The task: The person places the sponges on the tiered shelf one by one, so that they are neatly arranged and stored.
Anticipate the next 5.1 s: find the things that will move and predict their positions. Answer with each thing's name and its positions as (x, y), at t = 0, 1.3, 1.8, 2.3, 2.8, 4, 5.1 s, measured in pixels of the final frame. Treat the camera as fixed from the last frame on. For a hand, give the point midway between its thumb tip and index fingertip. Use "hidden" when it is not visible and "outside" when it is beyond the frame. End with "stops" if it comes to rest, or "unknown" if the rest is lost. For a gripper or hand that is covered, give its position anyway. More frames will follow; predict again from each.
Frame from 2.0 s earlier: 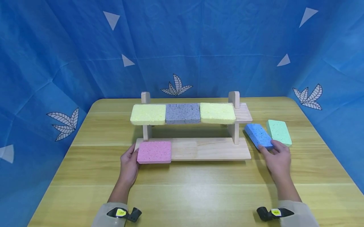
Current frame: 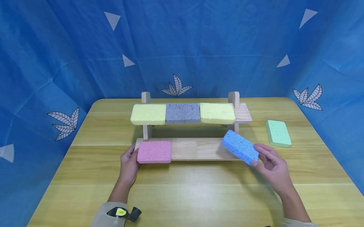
blue sponge: (241, 148) (203, 152) (192, 150) (189, 150) stops
right hand: (253, 155) (215, 155) (205, 152) (201, 152) (199, 152) (252, 139) (278, 134)

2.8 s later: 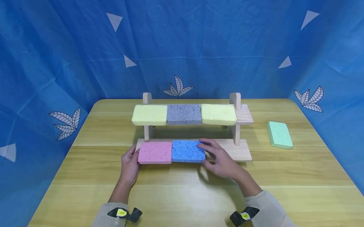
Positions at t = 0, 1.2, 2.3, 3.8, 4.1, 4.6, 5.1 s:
green sponge: (280, 134) (280, 134) (280, 135) (277, 138) (275, 139) (273, 141) (267, 145)
right hand: (200, 152) (253, 140) (280, 136) (283, 140) (282, 140) (279, 142) (274, 148)

